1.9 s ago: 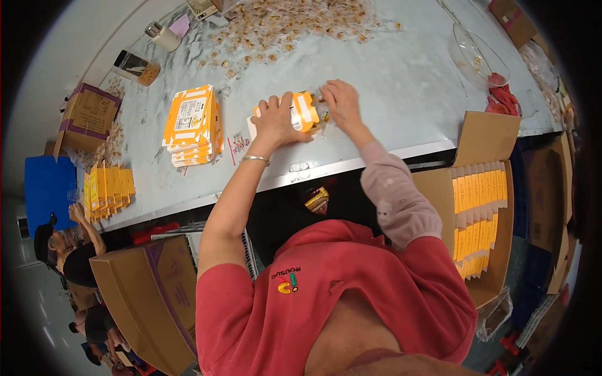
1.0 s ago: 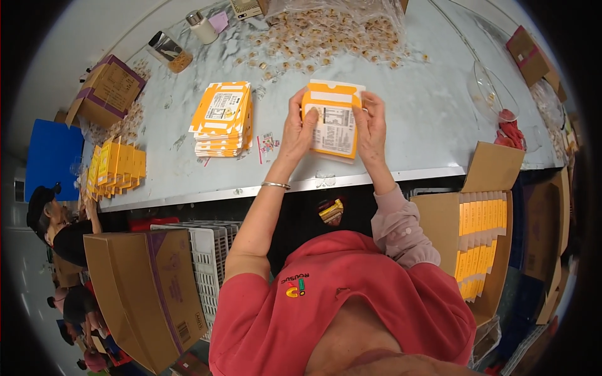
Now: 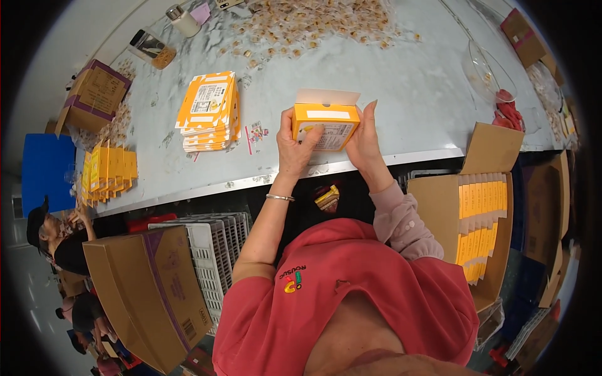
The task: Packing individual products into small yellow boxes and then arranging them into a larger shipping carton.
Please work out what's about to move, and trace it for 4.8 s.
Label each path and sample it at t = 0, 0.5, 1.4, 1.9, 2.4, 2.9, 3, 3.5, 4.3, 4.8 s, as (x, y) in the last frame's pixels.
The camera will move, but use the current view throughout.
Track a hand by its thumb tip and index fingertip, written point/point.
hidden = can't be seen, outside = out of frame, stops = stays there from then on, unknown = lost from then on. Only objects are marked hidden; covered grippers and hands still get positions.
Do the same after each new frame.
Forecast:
small yellow product box: (325, 123) (354, 137) hidden hidden hidden hidden hidden hidden hidden hidden
small yellow product box: (206, 100) (206, 100) (206, 100) (202, 105) (206, 95) (277, 110) (285, 108) (309, 107) (314, 132) (325, 122)
left hand: (322, 126)/(304, 109) (363, 150)/(362, 113) (332, 123)/(331, 113) (183, 116)/(164, 124) (170, 109)/(175, 113) (237, 104)/(238, 108) (249, 101)/(249, 98) (297, 104)/(299, 105) (289, 108)/(286, 98) (319, 129)/(307, 107)
right hand: (374, 102)/(336, 97) (370, 160)/(366, 129) (496, 245)/(499, 243) (516, 198)/(521, 191) (358, 86)/(349, 65) (295, 88)/(297, 79) (302, 82)/(303, 74) (328, 61)/(322, 33) (328, 109)/(329, 100) (349, 109)/(344, 94)

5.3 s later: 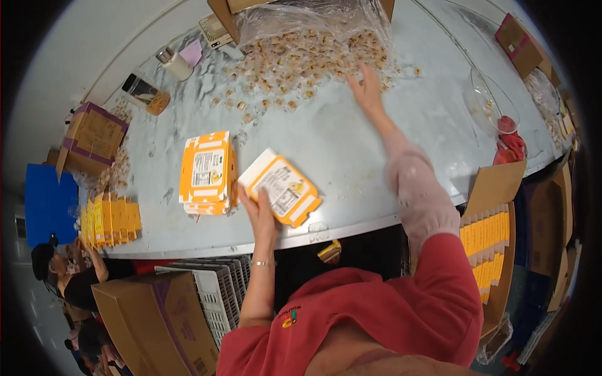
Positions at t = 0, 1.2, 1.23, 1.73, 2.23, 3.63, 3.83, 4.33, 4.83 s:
small yellow product box: (280, 188) (279, 210) (279, 210) (279, 210) (279, 210) (289, 200) (308, 189) (306, 182) (294, 187)
bunch of wrapped candies: hidden (361, 137) (357, 137) (342, 155) (339, 169) (339, 169) (342, 172) (340, 171) (325, 173)
left hand: (264, 189)/(247, 180) (375, 145)/(360, 111) (371, 145)/(359, 113) (358, 166)/(354, 146) (289, 165)/(296, 132) (289, 219)/(275, 168) (310, 211)/(294, 160) (308, 199)/(294, 152) (302, 203)/(292, 156)
right hand: (342, 81)/(352, 66) (362, 123)/(358, 113) (359, 127)/(355, 118) (364, 113)/(365, 104) (353, 97)/(342, 86) (363, 132)/(367, 114) (348, 145)/(352, 137) (346, 138)/(345, 130) (327, 178)/(321, 162)

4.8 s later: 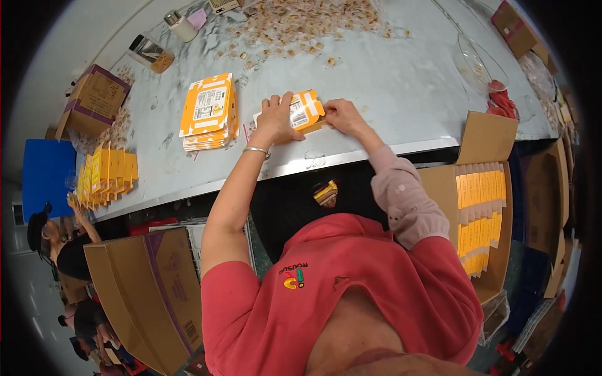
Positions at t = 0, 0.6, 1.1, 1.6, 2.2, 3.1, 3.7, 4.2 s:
small yellow product box: (296, 113) (299, 92) (317, 119) (314, 115) (348, 127) (504, 232) hidden hidden
left hand: (302, 139)/(294, 94) (303, 101)/(268, 74) (300, 92)/(290, 87) (310, 125)/(297, 109) (335, 131)/(323, 108) (352, 124)/(353, 113) (246, 96)/(239, 87) (199, 109)/(183, 116)
right hand: (326, 118)/(322, 104) (320, 95)/(327, 73) (334, 98)/(341, 92) (353, 93)/(331, 91) (340, 137)/(339, 109) (502, 240)/(509, 238) (515, 237)/(517, 234) (410, 134)/(407, 128)

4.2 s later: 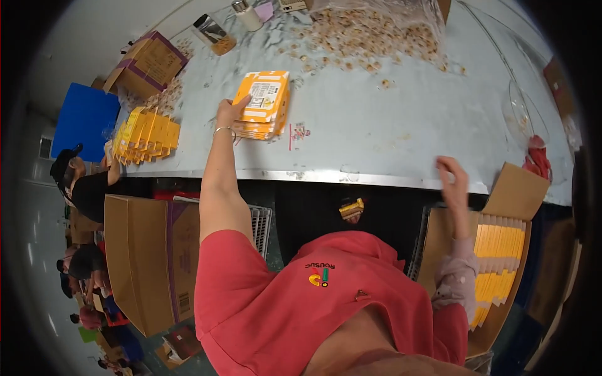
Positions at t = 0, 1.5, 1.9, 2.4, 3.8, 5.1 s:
small yellow product box: (262, 96) (350, 127) (354, 138) (359, 134) (319, 137) (315, 143)
left hand: (249, 98)/(232, 101) (329, 114)/(336, 108) (331, 112)/(339, 104) (351, 141)/(343, 122) (311, 115)/(298, 97) (297, 135)/(298, 131)
right hand: (444, 169)/(442, 162) (389, 96)/(391, 72) (375, 122)/(376, 112) (383, 122)/(388, 107) (388, 56)/(388, 46) (432, 96)/(433, 92)

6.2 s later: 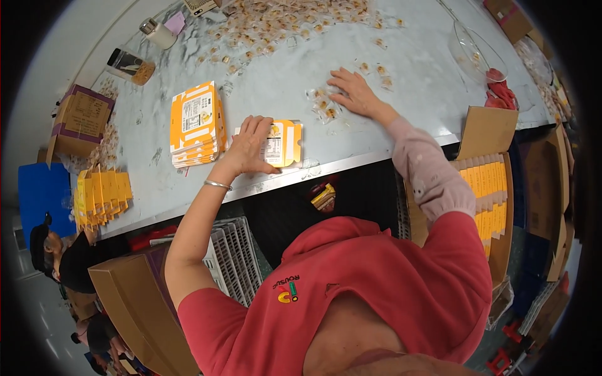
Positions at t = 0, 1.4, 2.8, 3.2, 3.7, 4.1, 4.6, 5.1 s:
small yellow product box: (274, 143) (286, 91) (308, 122) (330, 144) (521, 230) (486, 270) (446, 268) (441, 266)
left hand: (272, 169)/(273, 118) (309, 113)/(257, 85) (303, 128)/(290, 121) (336, 156)/(327, 127) (360, 120)/(363, 107) (391, 137)/(391, 125) (393, 151)/(396, 137) (366, 144)/(365, 130)
right hand: (334, 94)/(330, 82) (309, 105)/(319, 76) (349, 101)/(327, 90) (346, 160)/(350, 130) (515, 241)/(522, 241) (485, 279)/(491, 278) (454, 270)/(449, 269) (500, 217)/(504, 219)

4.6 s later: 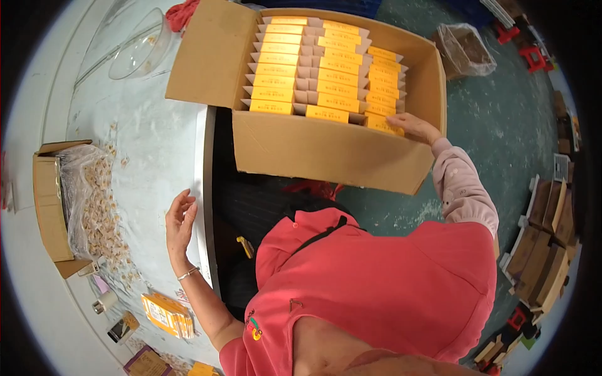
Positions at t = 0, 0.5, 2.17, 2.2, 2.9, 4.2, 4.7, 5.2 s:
small yellow product box: (385, 124) (380, 129) (396, 129) (396, 128) (399, 98) (357, 22) (349, 23) (344, 25)
left hand: (196, 205)/(190, 191) (189, 225)/(183, 215) (303, 39)/(302, 35) (304, 32)/(304, 28) (326, 27)/(327, 25) (323, 38)/(331, 29) stops
right hand: (387, 118)/(388, 120) (345, 31)/(353, 25) (410, 135)/(403, 120) (412, 134)/(405, 119) (413, 105)/(417, 96) (368, 30)/(368, 14) (358, 26)/(362, 15) (357, 29)/(356, 15)

